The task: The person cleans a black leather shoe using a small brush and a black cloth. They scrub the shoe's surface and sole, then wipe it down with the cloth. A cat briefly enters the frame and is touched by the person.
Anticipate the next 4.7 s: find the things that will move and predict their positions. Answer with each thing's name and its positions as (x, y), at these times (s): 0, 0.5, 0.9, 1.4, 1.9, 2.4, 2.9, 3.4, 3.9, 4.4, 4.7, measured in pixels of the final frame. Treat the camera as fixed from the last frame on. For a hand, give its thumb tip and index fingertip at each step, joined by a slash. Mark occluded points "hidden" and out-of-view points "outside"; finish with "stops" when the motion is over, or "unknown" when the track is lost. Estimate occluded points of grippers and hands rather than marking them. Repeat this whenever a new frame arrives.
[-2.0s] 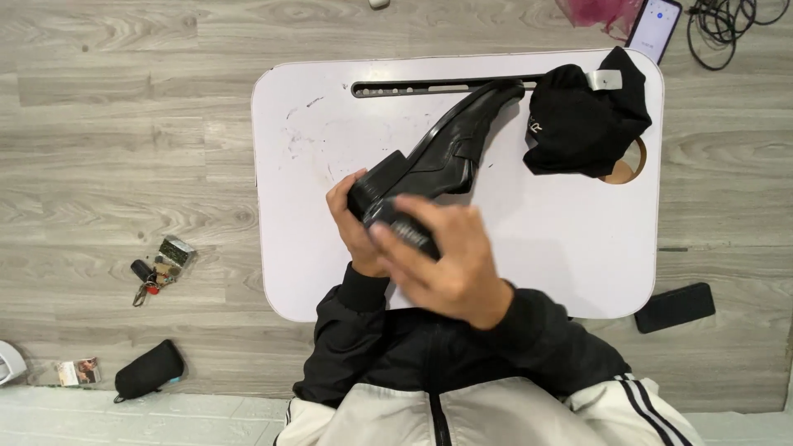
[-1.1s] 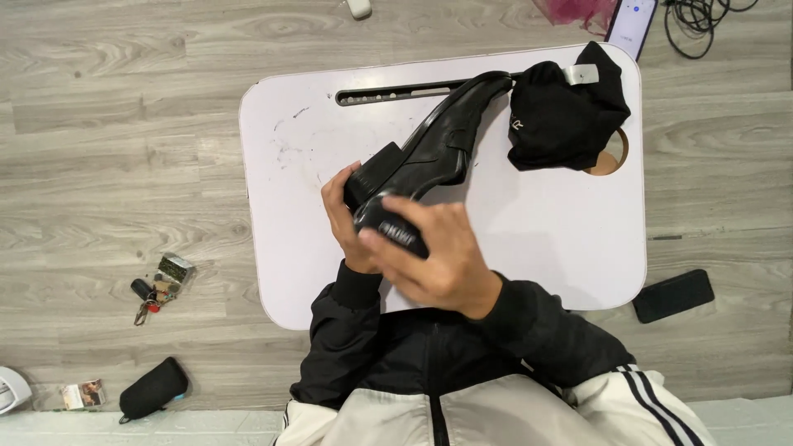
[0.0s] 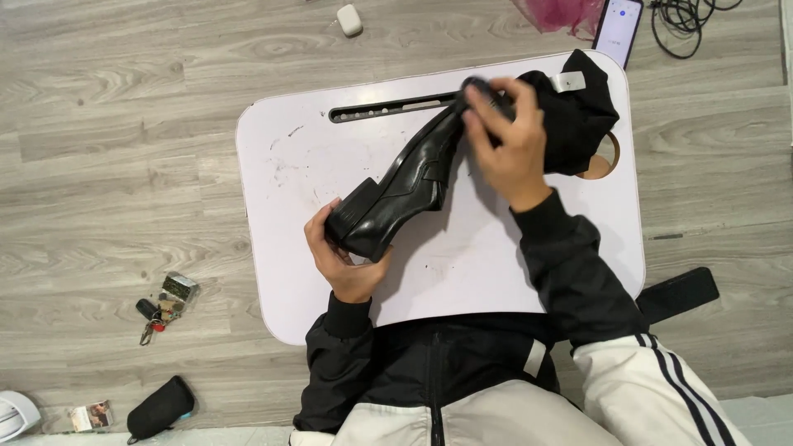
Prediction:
black leather shoe: (406, 183) (402, 187) (385, 179) (387, 172) (390, 193) (393, 181) (402, 180) (393, 190) (402, 184) (396, 173) (401, 174)
small black oval shoe brush: (489, 103) (480, 106) (447, 125) (469, 94) (440, 124) (428, 173) (358, 261) (409, 162) (502, 153) (460, 262) (460, 262)
black cloth with white tag: (564, 118) (564, 118) (564, 118) (564, 118) (564, 118) (564, 118) (564, 118) (564, 118) (564, 118) (564, 118) (540, 111)
left hand: (388, 236)/(331, 203) (382, 236)/(326, 210) (367, 246)/(309, 217) (368, 252)/(332, 213) (391, 237)/(331, 215) (401, 240)/(330, 220) (393, 242)/(344, 232) (389, 240)/(332, 228) (385, 248)/(328, 215) (378, 237)/(319, 200) (389, 231)/(331, 196)
right hand: (466, 115)/(466, 90) (458, 119)/(457, 94) (431, 146)/(432, 106) (450, 109)/(457, 70) (424, 138)/(417, 103) (413, 202)/(398, 162) (351, 287)/(331, 260) (396, 183)/(383, 148) (482, 185)/(478, 140) (507, 162)/(569, 85) (543, 107)/(543, 86)

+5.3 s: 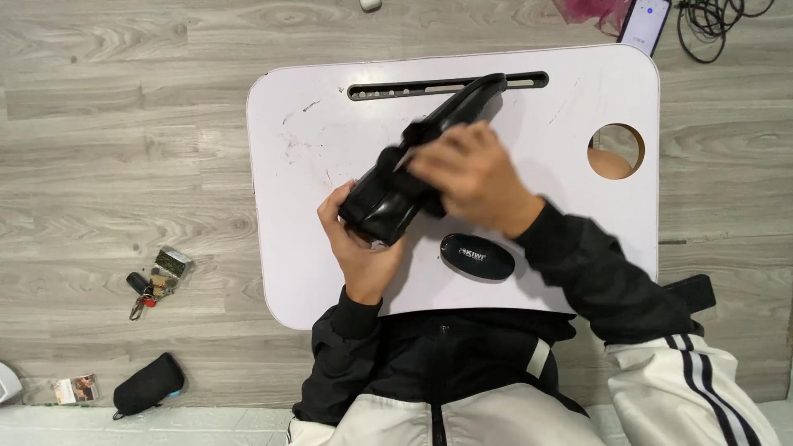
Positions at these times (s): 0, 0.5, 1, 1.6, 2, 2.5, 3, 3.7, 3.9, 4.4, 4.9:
black leather shoe: (419, 161) (420, 172) (421, 175) (419, 172) (427, 169) (420, 168) (410, 171) (408, 157) (402, 150) (426, 148) (420, 150)
small black oval shoe brush: (477, 256) (477, 256) (477, 256) (477, 256) (477, 256) (477, 256) (477, 256) (477, 256) (477, 256) (468, 259) (461, 156)
black cloth with white tag: (424, 161) (439, 135) (444, 146) (415, 150) (367, 229) (430, 158) (478, 112) (521, 67) (539, 134) (556, 161) (556, 161)
left hand: (406, 215)/(351, 189) (406, 228)/(353, 197) (405, 230)/(356, 204) (400, 231)/(356, 208) (406, 220)/(351, 194) (408, 221)/(352, 191) (391, 232)/(337, 200) (381, 230)/(328, 198) (385, 226)/(329, 199) (415, 228)/(353, 184) (413, 233)/(352, 197)
right hand: (445, 163)/(413, 162) (451, 141)/(431, 136) (456, 149)/(438, 146) (431, 165)/(408, 160) (387, 240)/(356, 233) (450, 165)/(415, 141) (488, 109)/(464, 100) (525, 65)/(504, 49) (525, 128)/(520, 115) (452, 275)/(445, 248) (442, 174)/(439, 140)

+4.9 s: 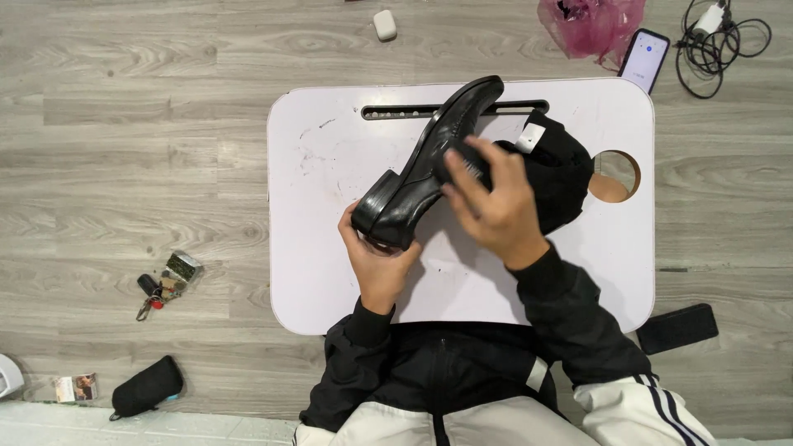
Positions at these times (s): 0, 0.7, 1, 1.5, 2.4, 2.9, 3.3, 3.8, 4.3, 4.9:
black leather shoe: (428, 164) (429, 166) (434, 164) (424, 176) (410, 188) (408, 199) (405, 199) (407, 195) (409, 206) (416, 211)
small black oval shoe brush: (465, 167) (443, 170) (409, 236) (437, 183) (380, 281) (456, 136) (462, 131) (402, 199) (465, 123) (463, 130)
left hand: (419, 242)/(363, 206) (423, 242)/(368, 210) (428, 246)/(364, 209) (409, 260)/(359, 213) (390, 274)/(339, 239) (402, 276)/(347, 242) (389, 272)/(338, 241) (398, 274)/(349, 244) (399, 284)/(346, 241) (404, 287)/(350, 244)
right hand: (447, 183)/(444, 151) (430, 186)/(422, 159) (402, 261)/(387, 235) (428, 205)/(418, 176) (376, 293)/(349, 280) (446, 153)/(427, 120) (459, 142)/(443, 105) (392, 226)/(375, 195) (447, 148)/(442, 114) (448, 149)/(436, 125)

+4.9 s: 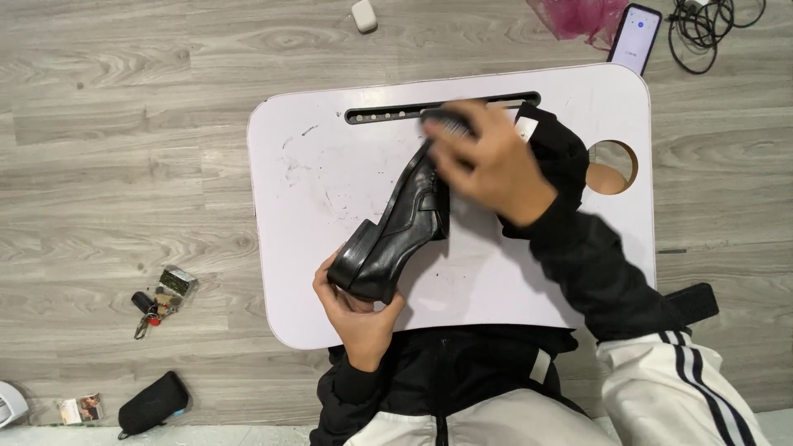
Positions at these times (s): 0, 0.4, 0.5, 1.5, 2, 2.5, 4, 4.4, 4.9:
black leather shoe: (406, 214) (398, 215) (402, 210) (407, 211) (395, 211) (403, 184) (440, 160) (438, 154) (430, 179)
small black oval shoe brush: (451, 128) (440, 137) (499, 86) (403, 243) (485, 109) (475, 113) (373, 271) (406, 237) (436, 203)
left hand: (398, 294)/(339, 254) (392, 295)/(334, 257) (392, 293)/(334, 255) (398, 284)/(342, 259) (389, 293)/(327, 257) (392, 269)/(335, 227) (422, 248)/(358, 197) (418, 246)/(360, 198) (416, 264)/(360, 212)
right hand: (436, 150)/(422, 126) (425, 160)/(411, 133) (479, 95)/(475, 72) (389, 266)/(373, 248) (471, 114)/(475, 88) (464, 121)/(466, 89) (365, 279)/(353, 255) (389, 248)/(374, 219) (415, 219)/(398, 190)

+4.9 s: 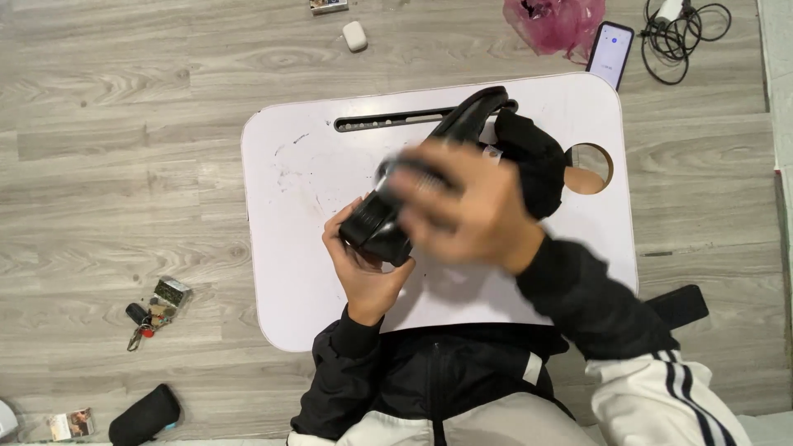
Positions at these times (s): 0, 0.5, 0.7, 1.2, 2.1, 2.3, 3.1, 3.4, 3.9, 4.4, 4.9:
black leather shoe: (421, 176) (407, 190) (386, 188) (395, 191) (411, 184) (407, 178) (398, 194) (411, 180) (400, 185) (390, 183) (402, 176)
small black oval shoe brush: (419, 182) (516, 42) (523, 92) (473, 253) stops
black cloth with white tag: (527, 161) (527, 161) (527, 161) (527, 161) (345, 253) (389, 200) (457, 121) (306, 243) (527, 79) (541, 107) (541, 107)
left hand: (409, 259)/(354, 208) (385, 275)/(326, 222) (365, 271)/(310, 223) (381, 261)/(324, 226) (400, 250)/(342, 221) (392, 258)/(340, 219) (389, 261)/(338, 226) (393, 262)/(339, 226) (383, 263)/(327, 218) (394, 247)/(332, 226) (428, 271)/(343, 200)
right hand: (406, 211)/(388, 180) (500, 47)/(505, 22) (511, 103)/(519, 64) (461, 265)/(454, 240) (343, 282)/(323, 277) (404, 204)/(381, 204) (466, 112)/(449, 104) (316, 256)/(301, 265) (526, 69)/(519, 58) (403, 182)/(378, 186) (401, 179)/(409, 168)

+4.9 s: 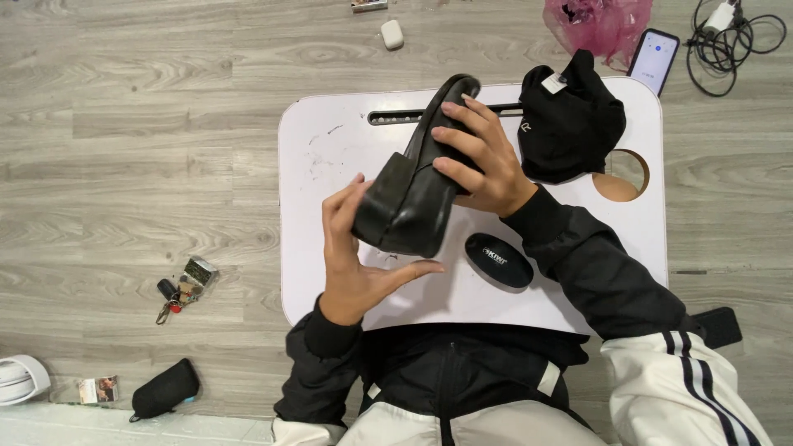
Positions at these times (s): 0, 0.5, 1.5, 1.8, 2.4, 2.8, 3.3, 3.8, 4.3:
black leather shoe: (421, 167) (424, 159) (422, 157) (423, 155) (433, 146) (432, 163) (437, 160) (426, 123) (431, 160)
small black oval shoe brush: (498, 260) (498, 260) (467, 155) (501, 159) (452, 184) (536, 109) (445, 193) (450, 173) (563, 104)
left hand: (442, 264)/(363, 183) (457, 212)/(401, 104) (419, 176)/(397, 112) (447, 187)/(404, 108) (424, 181)/(409, 116) (460, 186)/(405, 124) (436, 180)/(425, 124) (429, 193)/(381, 93) (460, 185)/(405, 124)
right hand: (422, 173)/(428, 160) (424, 200)/(421, 147) (423, 170)/(447, 97) (463, 176)/(491, 94) (424, 200)/(446, 127) (515, 112)/(535, 56) (409, 215)/(426, 141) (407, 187)/(446, 123) (548, 116)/(584, 55)

